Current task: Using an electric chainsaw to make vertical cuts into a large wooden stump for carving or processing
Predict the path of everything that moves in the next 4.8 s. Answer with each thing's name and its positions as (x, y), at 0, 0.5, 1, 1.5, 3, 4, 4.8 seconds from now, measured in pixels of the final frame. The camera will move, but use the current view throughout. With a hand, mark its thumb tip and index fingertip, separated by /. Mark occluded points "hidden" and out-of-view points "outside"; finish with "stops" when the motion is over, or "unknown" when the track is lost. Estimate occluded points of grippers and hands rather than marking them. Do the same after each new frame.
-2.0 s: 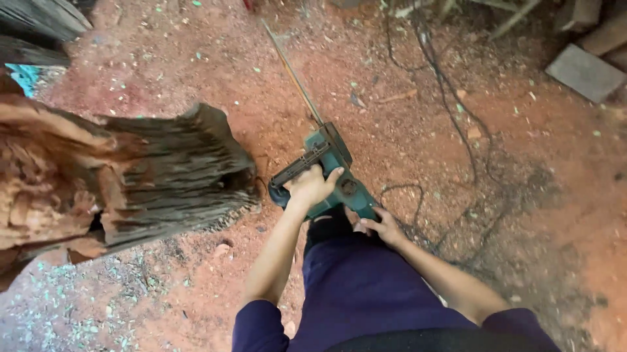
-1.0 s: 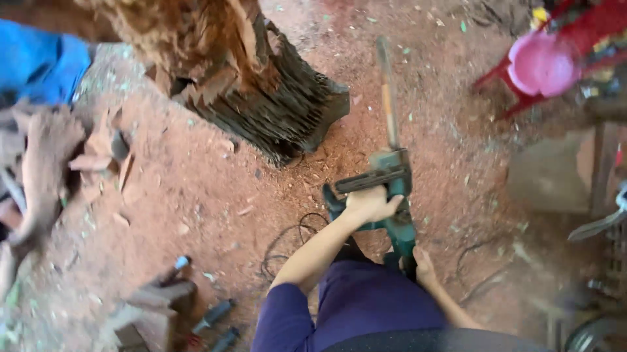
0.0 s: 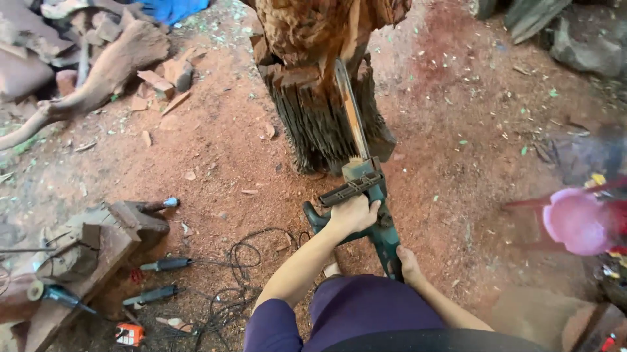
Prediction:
green electric chainsaw: (366, 183) (366, 174) (365, 175) (362, 180) (362, 180) (362, 170) (355, 175)
left hand: (381, 204)/(361, 210) (382, 193)/(362, 200) (382, 194)/(362, 201) (378, 196)/(360, 203) (371, 192)/(354, 202) (378, 190)/(360, 195) (368, 190)/(353, 203)
right hand: (398, 244)/(392, 268) (400, 229)/(391, 253) (399, 230)/(393, 259) (396, 233)/(390, 262) (393, 235)/(395, 249) (397, 225)/(388, 251) (391, 233)/(383, 259)

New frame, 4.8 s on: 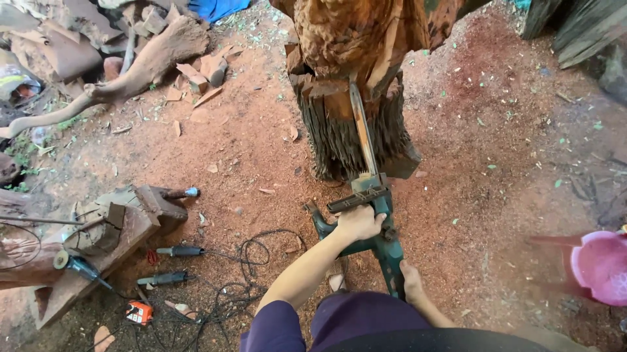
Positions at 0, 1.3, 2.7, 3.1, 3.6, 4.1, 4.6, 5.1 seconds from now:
green electric chainsaw: (373, 195) (359, 191) (330, 191) (320, 177) (299, 167) (298, 175) stops
left hand: (384, 214)/(368, 223) (362, 216)/(341, 224) (315, 217)/(304, 212) (307, 201)/(297, 194) (278, 185)/(273, 179) (279, 192)/(269, 184) stops
right hand: (402, 258)/(391, 283) (374, 260)/(355, 270) (320, 258)/(306, 268) (310, 242)/(294, 249) (277, 224)/(268, 235) (274, 233)/(262, 235) (274, 232)/(265, 243) (272, 235)/(261, 241)

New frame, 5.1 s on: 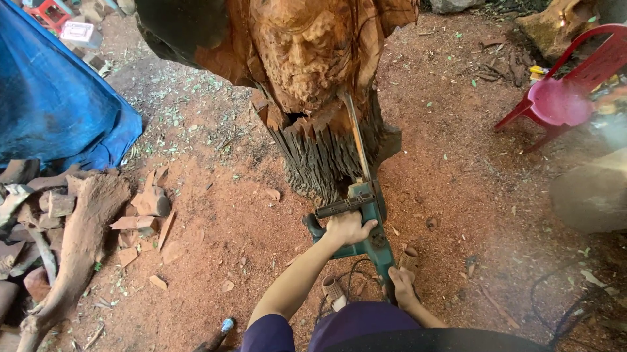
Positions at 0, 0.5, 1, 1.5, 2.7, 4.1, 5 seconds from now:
green electric chainsaw: (365, 200) (368, 201) (366, 202) (367, 197) (367, 191) (363, 203) (356, 229)
left hand: (376, 220)/(356, 224) (380, 221)/(360, 231) (380, 221)/(359, 229) (378, 219)/(359, 223) (381, 212)/(360, 218) (380, 221)/(358, 232) (379, 246)/(365, 262)
right hand: (389, 266)/(382, 283) (393, 266)/(381, 283) (391, 266)/(385, 284) (393, 260)/(385, 274) (395, 253)/(384, 264) (389, 266)/(384, 280) (403, 280)/(390, 289)

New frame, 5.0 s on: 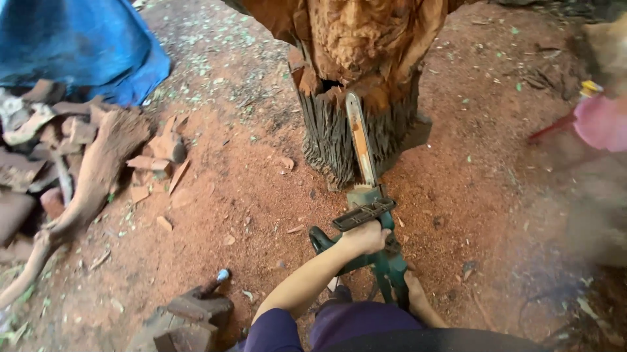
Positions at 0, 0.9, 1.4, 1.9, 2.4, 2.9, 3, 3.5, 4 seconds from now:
green electric chainsaw: (369, 209) (385, 201) stops
left hand: (391, 231)/(373, 243) (422, 215)/(406, 227) (421, 215)/(406, 228) (420, 209)/(396, 217) (418, 212)/(396, 221) (416, 207)/(398, 222) (417, 208)/(398, 223) (415, 208)/(398, 220) (416, 211)/(394, 217)
right hand: (405, 268)/(390, 274) (435, 250)/(416, 251) (434, 250)/(418, 252) (431, 246)/(418, 262) stops

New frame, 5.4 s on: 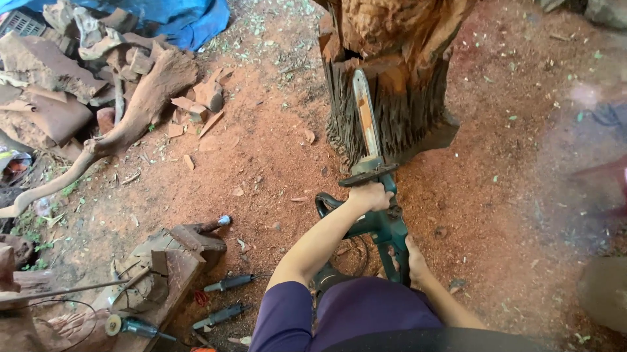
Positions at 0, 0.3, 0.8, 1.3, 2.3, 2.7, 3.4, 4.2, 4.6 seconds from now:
green electric chainsaw: (372, 176) (371, 175) (367, 185) (340, 189) (325, 169) (311, 172) (300, 171) (298, 174) (318, 192)
left hand: (394, 193)/(377, 201) (393, 193)/(375, 197) (381, 215)/(360, 206) (346, 217)/(329, 210) (319, 185)/(306, 181) (300, 184)/(291, 178) (288, 185)/(270, 181) (283, 192)/(271, 184) (304, 211)/(292, 207)
right hand: (409, 235)/(395, 233) (407, 230)/(389, 251) (390, 243)/(384, 263) (355, 252)/(350, 270) (318, 230)/(303, 242) (295, 226)/(286, 238) (285, 226)/(277, 239) (278, 230)/(272, 234) (279, 244)/(282, 251)

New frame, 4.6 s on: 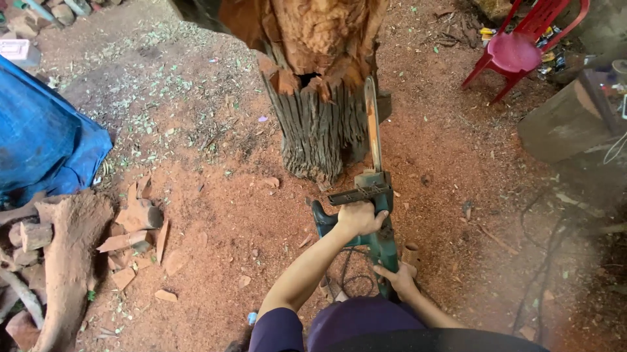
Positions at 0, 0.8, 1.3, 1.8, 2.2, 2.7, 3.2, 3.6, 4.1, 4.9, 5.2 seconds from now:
green electric chainsaw: (374, 194) (443, 175) (433, 175) (411, 178) (398, 171) (394, 171) (392, 167) (391, 174) (391, 176) (391, 181) (390, 173)
left hand: (387, 212)/(366, 222) (445, 206)/(425, 198) (438, 207)/(423, 206) (382, 195)/(381, 197) (370, 187)/(362, 187) (366, 190)/(359, 189) (365, 185)/(358, 186) (364, 188)/(355, 192) (362, 192)/(356, 195) (364, 196)/(355, 199) (364, 189)/(355, 193)
right hand: (374, 266)/(378, 270) (466, 251)/(456, 240) (463, 250)/(460, 249) (435, 247)/(424, 243) (439, 209)/(424, 234) (434, 210)/(423, 228) (432, 205)/(419, 224) (431, 216)/(420, 236) (431, 216)/(419, 239) (430, 219)/(420, 241) (431, 213)/(417, 237)

